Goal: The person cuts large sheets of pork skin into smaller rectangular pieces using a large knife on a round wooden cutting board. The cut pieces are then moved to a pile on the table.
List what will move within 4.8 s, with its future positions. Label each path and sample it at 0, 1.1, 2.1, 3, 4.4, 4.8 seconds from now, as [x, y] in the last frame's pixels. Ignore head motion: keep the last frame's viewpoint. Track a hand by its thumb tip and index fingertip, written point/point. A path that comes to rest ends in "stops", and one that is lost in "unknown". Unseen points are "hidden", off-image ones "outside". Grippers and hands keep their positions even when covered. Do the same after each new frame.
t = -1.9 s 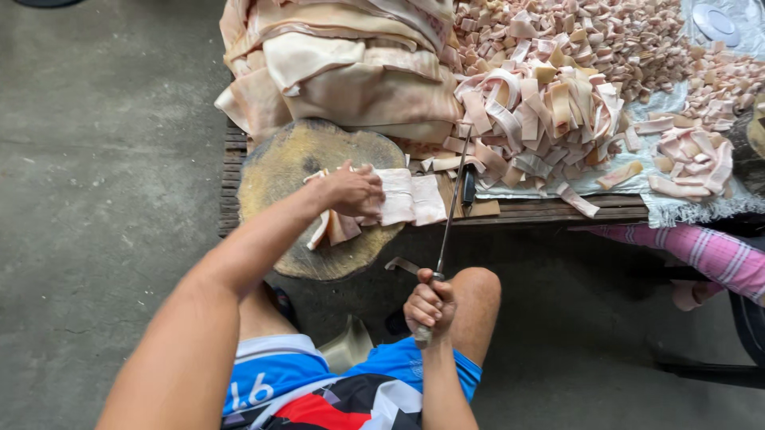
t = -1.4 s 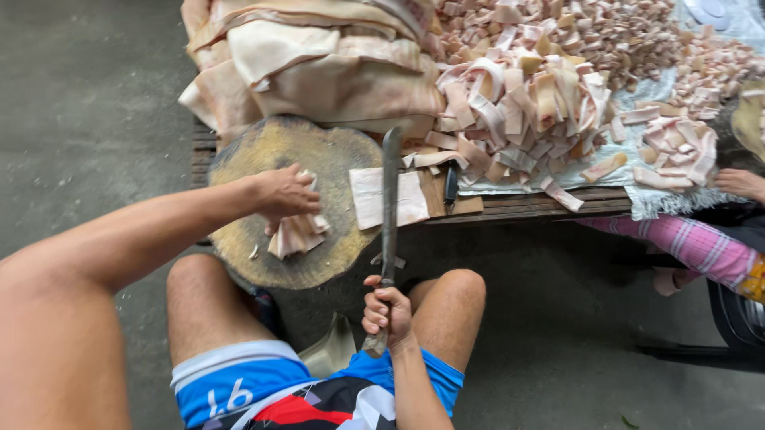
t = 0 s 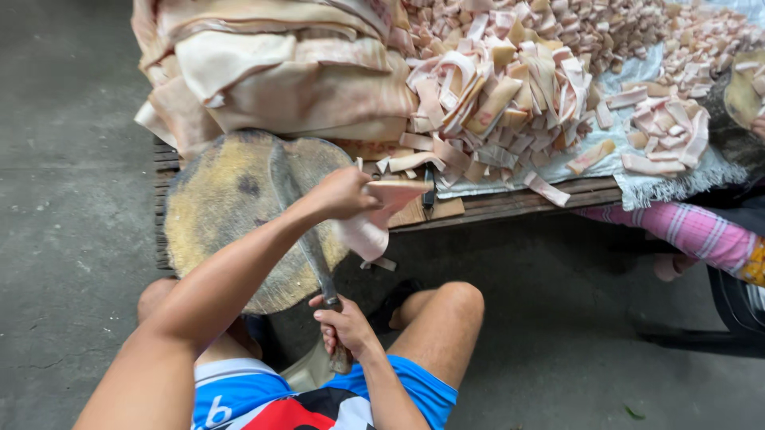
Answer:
large knife: [310, 245] [298, 203] [277, 236] [289, 229] [266, 244] [443, 173]
short pork skin sheet: [375, 215] [266, 250] [263, 243] [252, 245] [247, 237] [247, 231]
left hand: [372, 206]/[373, 197] [214, 250]/[218, 237] [214, 245]/[216, 236] [212, 245]/[212, 236] [235, 259]/[238, 264] [234, 256]/[239, 261]
right hand: [317, 314]/[315, 305] [333, 309]/[338, 272] [305, 306]/[305, 272] [312, 311]/[316, 275] [299, 318]/[296, 283] [334, 334]/[347, 310]

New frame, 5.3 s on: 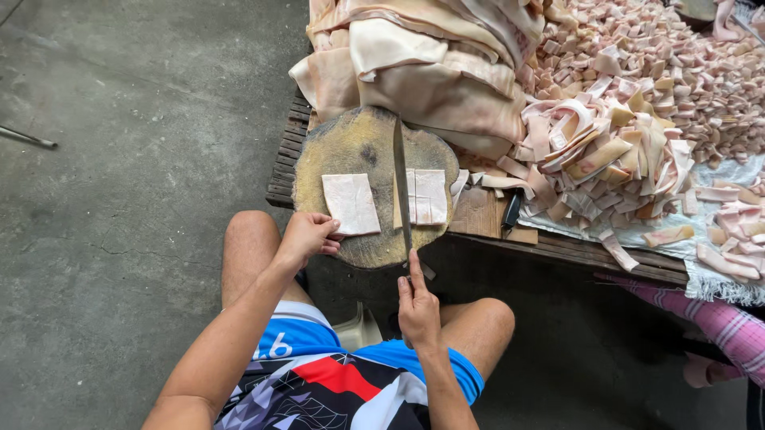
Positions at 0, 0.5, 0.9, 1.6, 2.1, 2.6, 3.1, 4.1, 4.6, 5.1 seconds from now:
large knife: [404, 209] [377, 201] [377, 231] [355, 217] [550, 168] [423, 202] [510, 248] [527, 223] [523, 228] [551, 252]
short pork skin sheet: [350, 203] [352, 203] [355, 206] [350, 205] [350, 205] [361, 202] [404, 202] hidden hidden hidden
long pork skin sheet: [398, 47] [398, 47] [398, 47] [398, 47] [398, 47] [398, 47] [398, 47] [431, 58] [500, 115] [542, 166]
left hand: [338, 220]/[340, 226] [340, 222]/[341, 229] [339, 227]/[341, 234] [321, 226]/[325, 226] [312, 217]/[315, 217] [358, 200]/[337, 186] [424, 220]/[406, 180] [382, 50]/[397, 36] [452, 125]/[471, 120] [520, 131]/[517, 134]
right hand: [401, 281]/[414, 251] [389, 295]/[401, 259] [376, 293]/[386, 265] [367, 297]/[377, 263] [406, 314]/[403, 298] [410, 289]/[431, 260] [465, 312]/[493, 295] [490, 289]/[511, 268] [487, 290]/[506, 268] [521, 325]/[530, 297]

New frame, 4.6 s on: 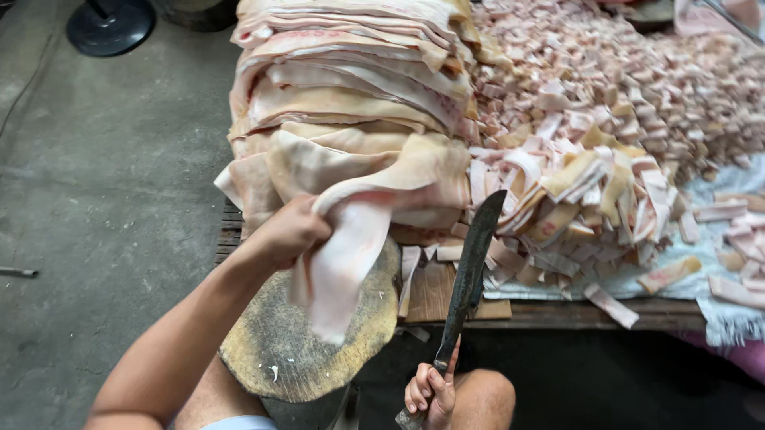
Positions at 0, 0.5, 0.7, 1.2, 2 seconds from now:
large knife: [466, 287] [493, 318] [497, 326] [334, 283] [357, 300]
long pork skin sheet: [353, 233] [370, 311] [327, 328] [297, 306] [299, 304]
left hand: [331, 231]/[352, 219] [380, 244]/[378, 247] [315, 282]/[318, 283] [223, 320]/[231, 305] [220, 301]/[225, 290]
right hand: [436, 369]/[456, 335] [470, 413]/[481, 371] [479, 421]/[486, 377] [355, 364]/[361, 332] [380, 382]/[386, 347]

